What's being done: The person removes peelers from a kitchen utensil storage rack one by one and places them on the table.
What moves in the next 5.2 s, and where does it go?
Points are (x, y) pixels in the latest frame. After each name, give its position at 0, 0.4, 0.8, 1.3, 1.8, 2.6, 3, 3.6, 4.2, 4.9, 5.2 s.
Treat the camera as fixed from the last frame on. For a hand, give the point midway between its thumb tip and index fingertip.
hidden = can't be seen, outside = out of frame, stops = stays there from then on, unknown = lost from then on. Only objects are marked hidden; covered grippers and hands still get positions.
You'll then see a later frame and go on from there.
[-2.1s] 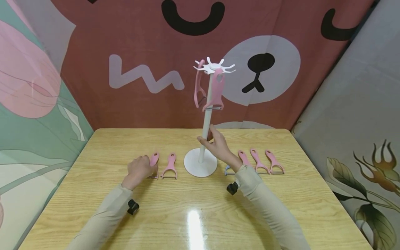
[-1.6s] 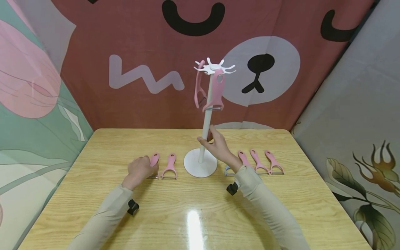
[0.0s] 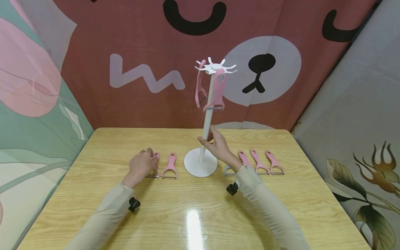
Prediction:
left hand: (156, 158) (159, 156) (163, 151) (166, 147) (167, 145) (169, 143) (171, 139) (176, 131) (182, 122) (184, 112) (187, 109)

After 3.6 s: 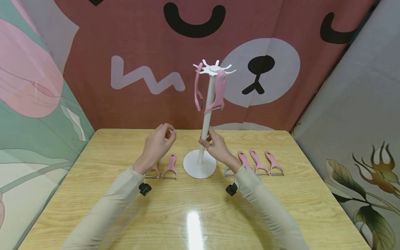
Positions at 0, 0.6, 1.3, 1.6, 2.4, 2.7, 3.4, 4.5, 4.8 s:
left hand: (176, 132) (182, 123) (184, 113) (187, 109) (188, 99) (190, 94) (196, 84) (198, 87) (198, 88)

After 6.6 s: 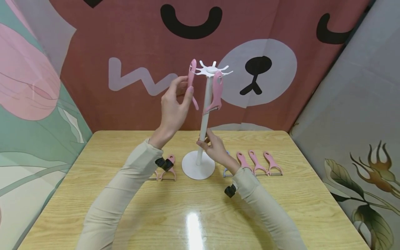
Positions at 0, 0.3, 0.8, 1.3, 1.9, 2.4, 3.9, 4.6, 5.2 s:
pink peeler: (191, 84) (188, 84) (186, 84) (183, 87) (180, 93) (176, 98) (169, 107) (165, 111) (163, 116)
left hand: (192, 83) (190, 84) (187, 84) (185, 86) (182, 92) (178, 97) (170, 106) (167, 110) (164, 115)

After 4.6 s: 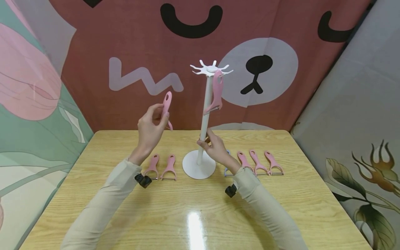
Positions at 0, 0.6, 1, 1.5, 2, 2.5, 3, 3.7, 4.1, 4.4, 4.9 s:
pink peeler: (166, 110) (163, 116) (160, 120) (156, 123) (154, 125) (149, 128) (145, 133) (139, 140) (137, 147) (136, 150) (134, 156)
left hand: (167, 110) (165, 114) (162, 118) (159, 120) (156, 124) (150, 127) (147, 131) (141, 139) (139, 145) (137, 147) (136, 152)

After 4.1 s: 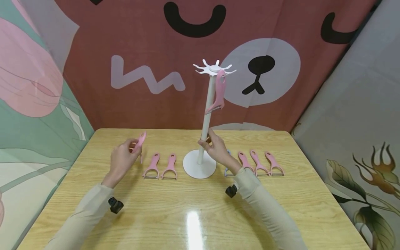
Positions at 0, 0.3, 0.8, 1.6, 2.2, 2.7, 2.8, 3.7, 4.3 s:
pink peeler: (138, 146) (137, 148) (136, 154) (138, 160) (139, 162) (139, 163) (139, 163) (140, 169) (140, 169)
left hand: (140, 143) (138, 146) (137, 151) (137, 158) (138, 161) (139, 162) (139, 163) (138, 158) (141, 156)

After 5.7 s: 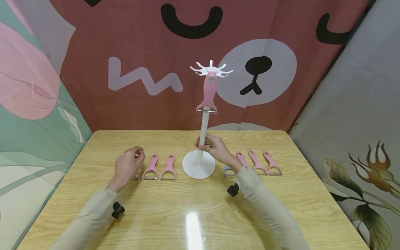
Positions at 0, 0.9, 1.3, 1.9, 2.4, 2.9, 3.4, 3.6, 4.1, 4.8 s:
left hand: (143, 152) (145, 145) (147, 144) (148, 144) (148, 143) (147, 142) (149, 141) (150, 141) (154, 136) (160, 129)

